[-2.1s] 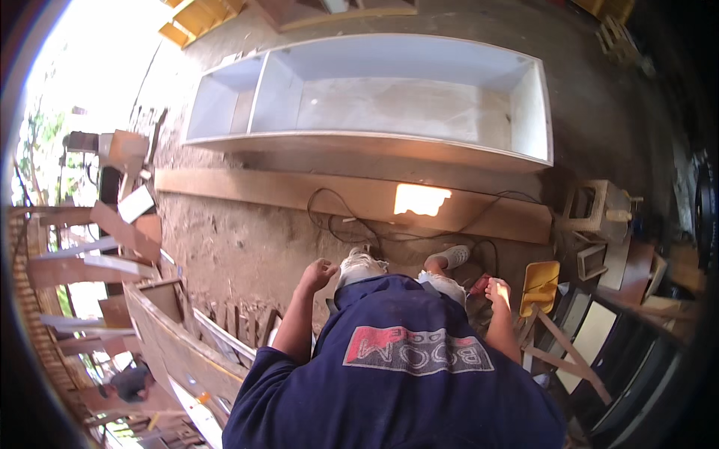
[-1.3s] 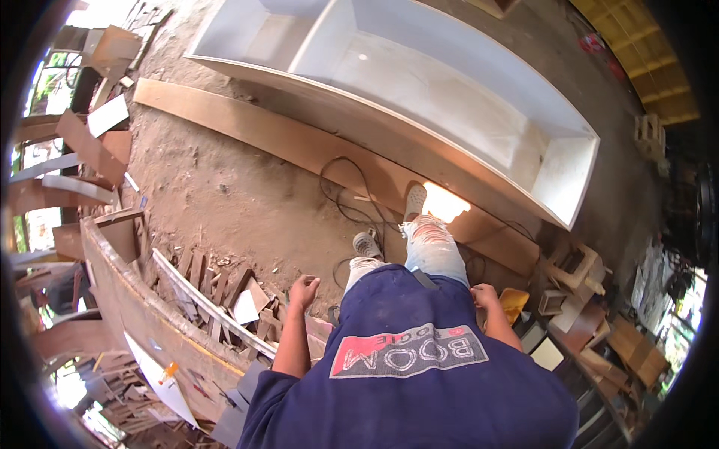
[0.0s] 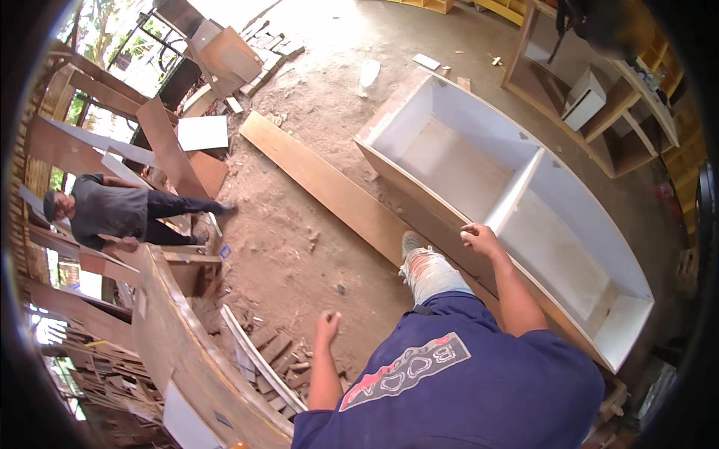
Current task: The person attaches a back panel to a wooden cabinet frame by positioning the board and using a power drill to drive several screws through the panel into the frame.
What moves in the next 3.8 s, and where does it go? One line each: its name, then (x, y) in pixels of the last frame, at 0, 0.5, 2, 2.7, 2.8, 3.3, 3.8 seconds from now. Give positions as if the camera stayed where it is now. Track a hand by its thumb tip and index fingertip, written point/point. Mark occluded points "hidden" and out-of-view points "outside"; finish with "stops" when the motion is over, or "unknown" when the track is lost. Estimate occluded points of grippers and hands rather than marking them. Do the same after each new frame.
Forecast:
long wooden cabinet with white interior: (511, 208) (511, 208) (511, 208) (511, 208) (511, 208) (484, 182) (487, 178)
left hand: (340, 313)/(336, 313) (297, 302)/(298, 309) (416, 36)/(435, 30) (417, 65)/(419, 66) (411, 64)/(412, 62) (415, 88)/(410, 95) (419, 79)/(413, 87)
right hand: (462, 233)/(462, 229) (370, 161)/(374, 162) (390, 124)/(395, 141) (352, 143)/(357, 144) (346, 149)/(350, 147) (356, 157)/(364, 157) (356, 140)/(364, 139)

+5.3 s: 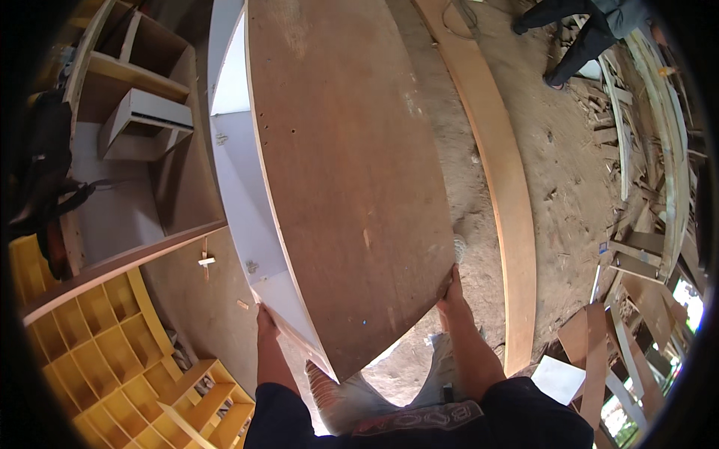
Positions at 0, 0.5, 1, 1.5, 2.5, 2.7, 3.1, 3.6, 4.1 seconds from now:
long wooden cabinet with white interior: (331, 157) (285, 144) (269, 143) (248, 165) (268, 124) (268, 129) (246, 144) (254, 154) (239, 163)
left hand: (259, 303)/(272, 297) (259, 325)/(282, 317) (245, 328)/(259, 326) (245, 325)/(260, 325) (233, 318)/(232, 313) (236, 317)/(238, 314) (238, 319)/(241, 320) (238, 320)/(236, 324) (239, 326)/(242, 331)
right hand: (457, 265)/(439, 264) (442, 279)/(428, 270) (416, 294)/(403, 287) (395, 304)/(384, 296) (385, 293)/(366, 298) (379, 285)/(363, 292) (380, 282)/(365, 288) stops

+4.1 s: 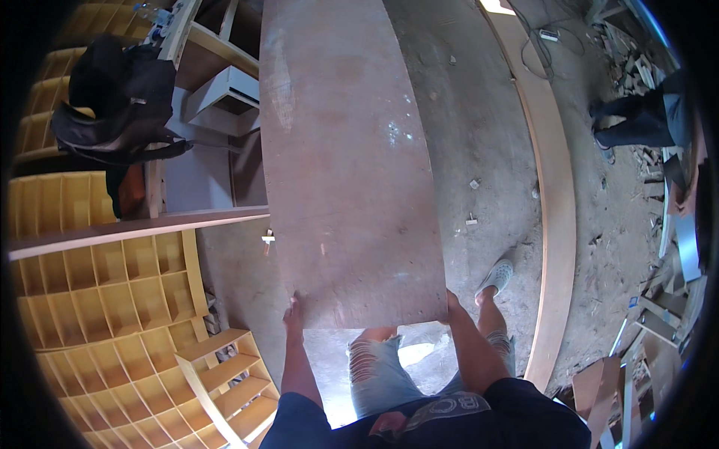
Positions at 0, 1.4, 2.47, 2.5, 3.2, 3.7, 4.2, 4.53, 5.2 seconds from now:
long wooden cabinet with white interior: (346, 152) (462, 117) (420, 145) (417, 146) (446, 150) (444, 164) (445, 157) (438, 164) (457, 201)
left hand: (301, 297)/(299, 303) (406, 290)/(420, 287) (364, 291)/(380, 287) (360, 291)/(377, 288) (397, 279)/(412, 284) (398, 274)/(411, 281) (404, 283)/(415, 296) (409, 289)/(407, 299) (383, 245)/(369, 230)
right hand: (442, 281)/(426, 285) (558, 273)/(540, 273) (489, 280)/(474, 286) (492, 277)/(477, 282) (516, 268)/(507, 274) (510, 271)/(504, 277) (513, 273)/(505, 279) (494, 284)/(479, 289) (487, 290)/(477, 292)

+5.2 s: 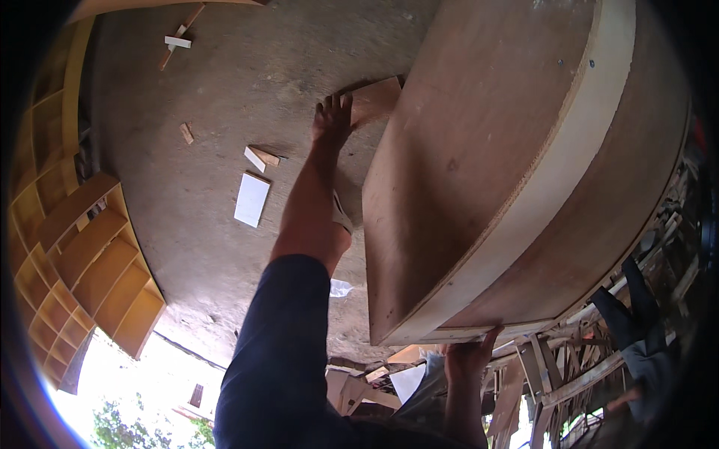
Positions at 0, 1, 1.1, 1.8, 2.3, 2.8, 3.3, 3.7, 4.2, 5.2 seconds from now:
long wooden cabinet with white interior: (534, 168) (538, 181) (538, 189) hidden hidden hidden hidden hidden hidden hidden
small brown plywood offcut: (368, 101) (268, 129) (283, 125) (292, 119) (292, 119) hidden hidden hidden hidden hidden
left hand: (353, 127)/(344, 91) (305, 160)/(268, 148) (306, 156)/(269, 146) (300, 335)/(282, 329) (396, 355)/(379, 337) (494, 358)/(477, 342) (600, 351)/(593, 335) (609, 299)/(597, 290) unknown
right hand: (498, 328)/(478, 313) (478, 326)/(457, 305) (476, 328)/(454, 306) (465, 313)/(452, 309) (524, 361)/(524, 361) (471, 381)/(469, 378) (601, 343)/(598, 341) (624, 314)/(623, 314) (655, 270)/(654, 271) unknown

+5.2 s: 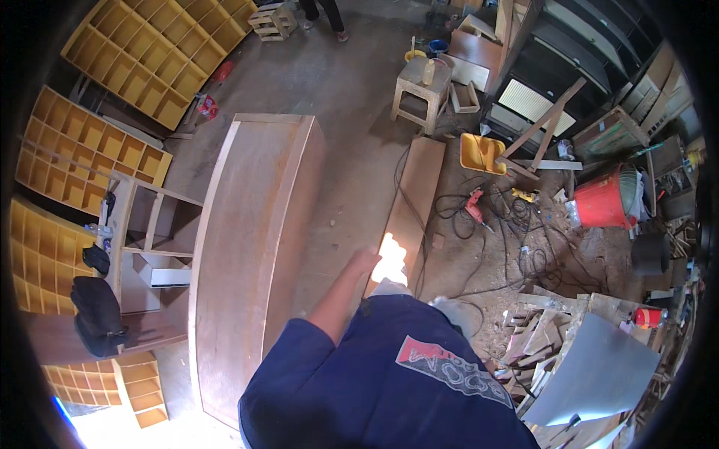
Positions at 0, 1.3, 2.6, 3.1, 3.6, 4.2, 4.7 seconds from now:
red corded power drill: (473, 205) (465, 211) (481, 188) (428, 199) (345, 236) (300, 239) (266, 354)
left hand: (374, 257)/(367, 253) (435, 181)/(432, 174) (476, 182)/(487, 187) (413, 186)/(427, 179) (316, 237)/(326, 223) (270, 249)/(268, 240) (247, 377)/(246, 363)
right hand: (463, 359)/(466, 359) (469, 200)/(472, 198) (518, 203)/(516, 203) (454, 215)/(443, 181) (361, 245)/(336, 215) (312, 241)/(282, 228) (275, 357)/(244, 354)

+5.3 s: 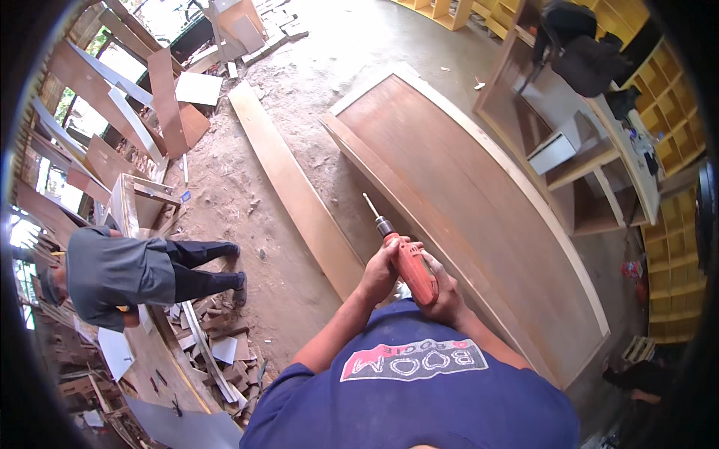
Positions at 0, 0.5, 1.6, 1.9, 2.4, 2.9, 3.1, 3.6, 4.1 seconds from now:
red corded power drill: (411, 267) (353, 155) (323, 130) (321, 131) (316, 119) (323, 122) (332, 123) (334, 134) (342, 148)
left hand: (391, 240)/(408, 240) (338, 138)/(351, 145) (328, 128)/(330, 131) (327, 132)/(330, 134) (329, 146)/(333, 148) (332, 141)/(334, 148) (340, 142)/(341, 153) (333, 130)/(331, 129) (351, 146)/(349, 148)
right hand: (416, 290)/(426, 252) (358, 164)/(361, 138) (314, 125)/(332, 118) (312, 124)/(328, 119) (309, 125)/(327, 117) (315, 129)/(335, 120) (321, 131)/(343, 120) (323, 141)/(345, 133) (330, 154)/(352, 149)

